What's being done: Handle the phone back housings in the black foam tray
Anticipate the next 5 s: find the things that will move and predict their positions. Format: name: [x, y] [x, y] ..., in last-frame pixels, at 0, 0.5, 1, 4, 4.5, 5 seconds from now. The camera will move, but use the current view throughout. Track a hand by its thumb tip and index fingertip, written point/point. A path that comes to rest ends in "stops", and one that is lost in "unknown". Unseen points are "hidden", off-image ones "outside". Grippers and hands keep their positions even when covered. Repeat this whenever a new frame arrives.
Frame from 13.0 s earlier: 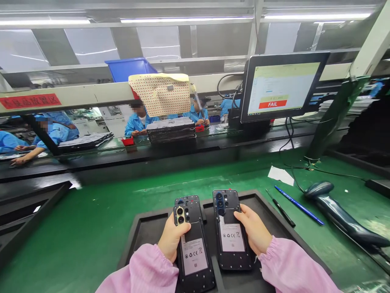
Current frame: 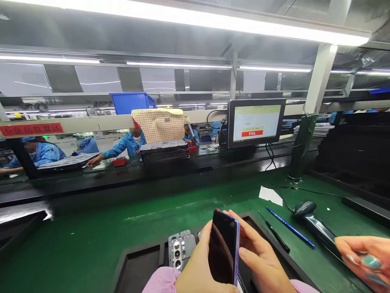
phone housing with gold camera rings: [182, 257] [182, 257] [182, 257] [182, 257] [182, 257] [186, 281]
blue-edged phone with black screen: [224, 252] [222, 244] [223, 242] hidden outside outside
left hand: outside/[221, 220] [223, 287]/[206, 212] [225, 285]/[205, 214] unknown

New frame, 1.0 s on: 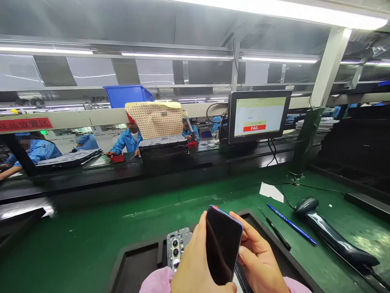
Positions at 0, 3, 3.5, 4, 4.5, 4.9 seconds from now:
phone housing with gold camera rings: [179, 253] [179, 253] [179, 253] [183, 286] [187, 285] [181, 285]
phone housing with blue camera rings: [227, 271] [227, 271] [227, 271] [222, 268] [226, 273] [230, 260]
blue-edged phone with black screen: [222, 247] hidden outside stops

